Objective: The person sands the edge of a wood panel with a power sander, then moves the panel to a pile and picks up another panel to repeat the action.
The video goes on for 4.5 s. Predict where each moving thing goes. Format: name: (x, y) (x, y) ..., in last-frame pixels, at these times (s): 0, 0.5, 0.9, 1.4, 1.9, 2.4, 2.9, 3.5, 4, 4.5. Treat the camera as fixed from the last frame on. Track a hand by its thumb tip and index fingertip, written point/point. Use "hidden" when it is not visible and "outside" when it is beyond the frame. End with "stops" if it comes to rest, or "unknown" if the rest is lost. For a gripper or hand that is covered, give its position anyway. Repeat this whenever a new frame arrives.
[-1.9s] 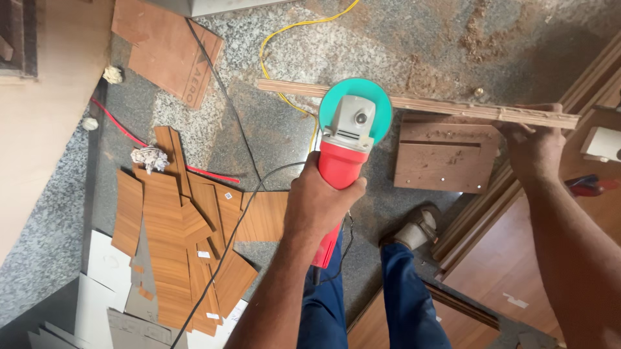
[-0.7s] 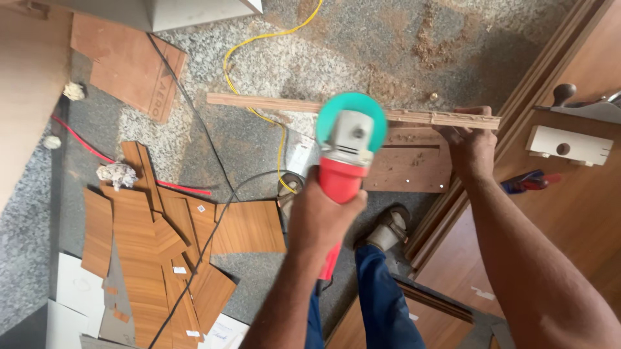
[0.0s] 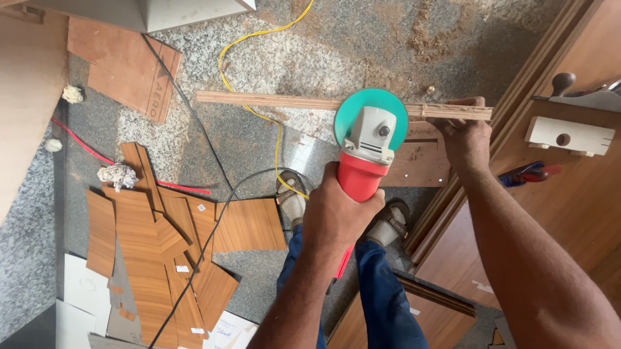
red power sander with green disc: (360, 174) (362, 172) (336, 164) (412, 157) (374, 161) (302, 167) (334, 170) (346, 167) (253, 158) (266, 166)
long laminated plywood panel: (343, 105) (339, 105) (333, 105) (328, 103) (333, 104) (341, 107) (344, 103) (350, 105) (351, 106) (355, 101)
left hand: (377, 194)/(349, 175) (384, 188)/(354, 165) (363, 178)/(331, 161) (430, 181)/(397, 157) (398, 179)/(366, 155) (330, 176)/(305, 156) (360, 184)/(330, 163) (366, 186)/(338, 164) (277, 171)/(256, 157) (290, 176)/(269, 157)

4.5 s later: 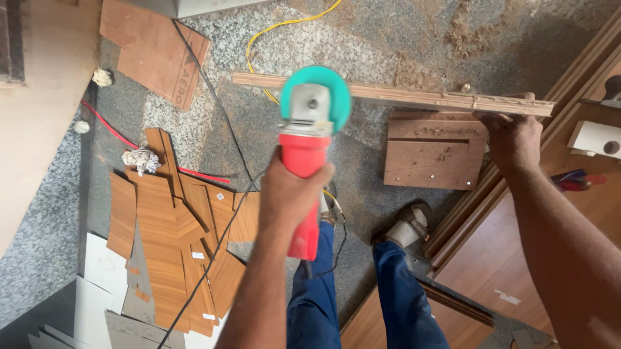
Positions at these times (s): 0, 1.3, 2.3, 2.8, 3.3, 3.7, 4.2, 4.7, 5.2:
red power sander with green disc: (304, 153) (394, 160) (391, 160) (433, 159) (469, 157) (472, 159) (350, 153) (201, 172) (152, 245)
long laminated plywood panel: (392, 94) (393, 92) (393, 87) (396, 83) (389, 84) (395, 89) (402, 87) (382, 100) (352, 137)
left hand: (329, 165)/(307, 145) (409, 182)/(378, 159) (423, 176)/(388, 158) (465, 180)/(427, 153) (497, 180)/(455, 150) (496, 183)/(457, 153) (377, 168)/(346, 149) (229, 175)/(213, 162) (172, 248)/(167, 237)
right hand: (481, 113)/(506, 104) (481, 115)/(504, 105) (474, 110)/(497, 101) (481, 109)/(498, 100) (489, 111)/(497, 100) (498, 107)/(497, 102) (488, 106)/(506, 95) (497, 115)/(531, 95) (439, 143)/(421, 128)

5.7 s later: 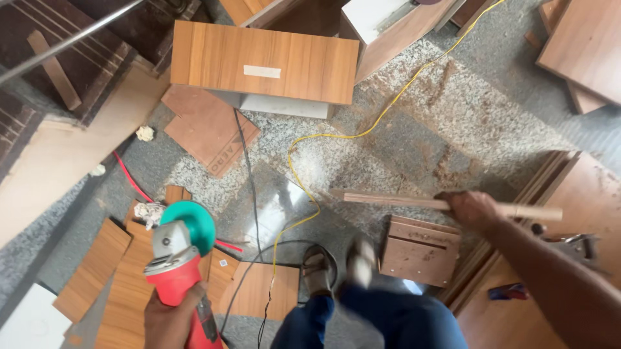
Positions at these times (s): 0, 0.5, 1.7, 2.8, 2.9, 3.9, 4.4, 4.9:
red power sander with green disc: (177, 279) (176, 319) (213, 294) (225, 292) (226, 292) (218, 279) (137, 296) hidden
long laminated plywood panel: (441, 205) (442, 132) (481, 71) (422, 89) stops
laminated plywood panel with white label: outside outside outside outside outside outside outside (477, 235)
left hand: (202, 287)/(194, 281) (209, 313)/(195, 295) (236, 308)/(222, 294) (246, 305)/(238, 294) (248, 304)/(239, 293) (240, 287)/(228, 275) (235, 283)/(224, 270) (249, 258)/(239, 245)
right hand: (439, 209)/(435, 199) (455, 149)/(440, 145) (438, 118)/(434, 97) (443, 157)/(434, 143) (442, 202)/(425, 190) (419, 248)/(421, 256) (447, 239)/(443, 241) (532, 211)/(572, 188)

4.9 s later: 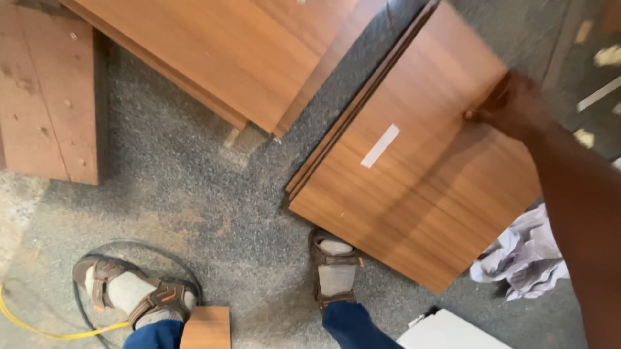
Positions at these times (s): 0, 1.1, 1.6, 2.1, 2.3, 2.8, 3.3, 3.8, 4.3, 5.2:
red power sander with green disc: hidden (127, 231) (164, 236) (166, 246) (160, 252) (172, 261) (207, 269) (266, 259) (432, 282) (458, 284)
laminated plywood panel with white label: (417, 160) (443, 319) (429, 308) (474, 271) (465, 261) (446, 203) (442, 192) (438, 191) (422, 183) (410, 184)
left hand: (114, 281)/(106, 267) (149, 247)/(146, 231) (180, 248)/(172, 231) (180, 260)/(174, 239) (180, 270)/(175, 248) (193, 279)/(186, 255) (224, 285)/(218, 264) (284, 279)/(277, 262) (442, 302)/(425, 268) (464, 299)/(446, 272)
right hand: (464, 117)/(508, 74) (448, 346)/(465, 345) outside (485, 336)/(493, 336) (478, 314)/(486, 316) (432, 218)/(436, 221) (417, 195)/(421, 193) (459, 246)/(466, 235) (446, 234)/(446, 227) (443, 234)/(442, 227)

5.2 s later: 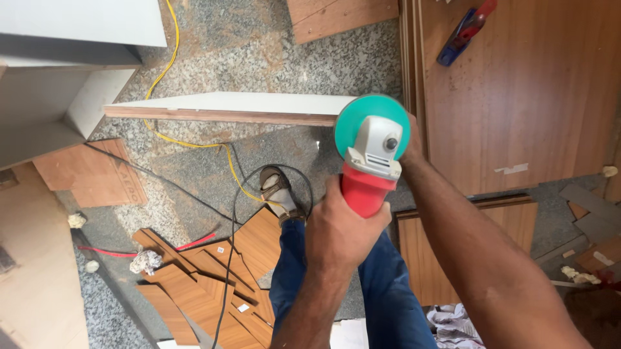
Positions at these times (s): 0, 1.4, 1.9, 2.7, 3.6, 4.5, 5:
red power sander with green disc: (367, 190) (344, 182) (281, 188) (283, 187) (348, 188) (355, 178) (353, 171)
left hand: (381, 204)/(346, 185) (362, 197)/(326, 172) (310, 194)/(276, 176) (313, 194)/(278, 176) (366, 199)/(333, 177) (374, 192)/(339, 167) (374, 187)/(340, 165)

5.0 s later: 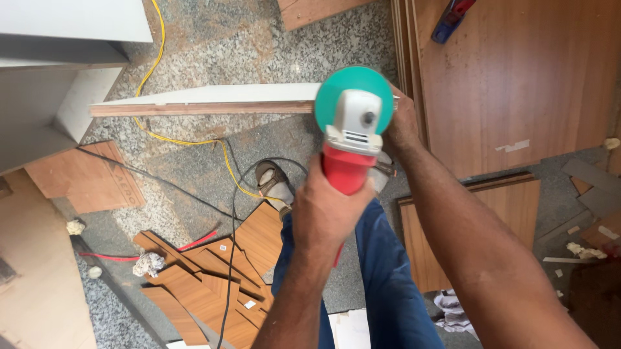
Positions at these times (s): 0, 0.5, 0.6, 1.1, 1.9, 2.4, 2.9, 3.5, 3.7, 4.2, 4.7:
red power sander with green disc: (346, 167) (353, 179) (341, 176) (331, 175) (353, 168) (327, 177) (280, 176) (261, 185) (293, 182) (228, 190) (271, 185)
laminated plywood panel with white label: (244, 103) (252, 107) (254, 103) (250, 105) (246, 102) (250, 106) (259, 107) (259, 109) (260, 105) (267, 106) (264, 113)
left hand: (369, 183)/(333, 161) (372, 191)/(336, 168) (362, 191)/(327, 168) (353, 187)/(315, 163) (372, 185)/(336, 164) (347, 191)/(311, 168) (306, 184)/(271, 170) (287, 190)/(256, 176) (313, 193)/(279, 174) (258, 193)/(227, 178) (292, 193)/(264, 180)

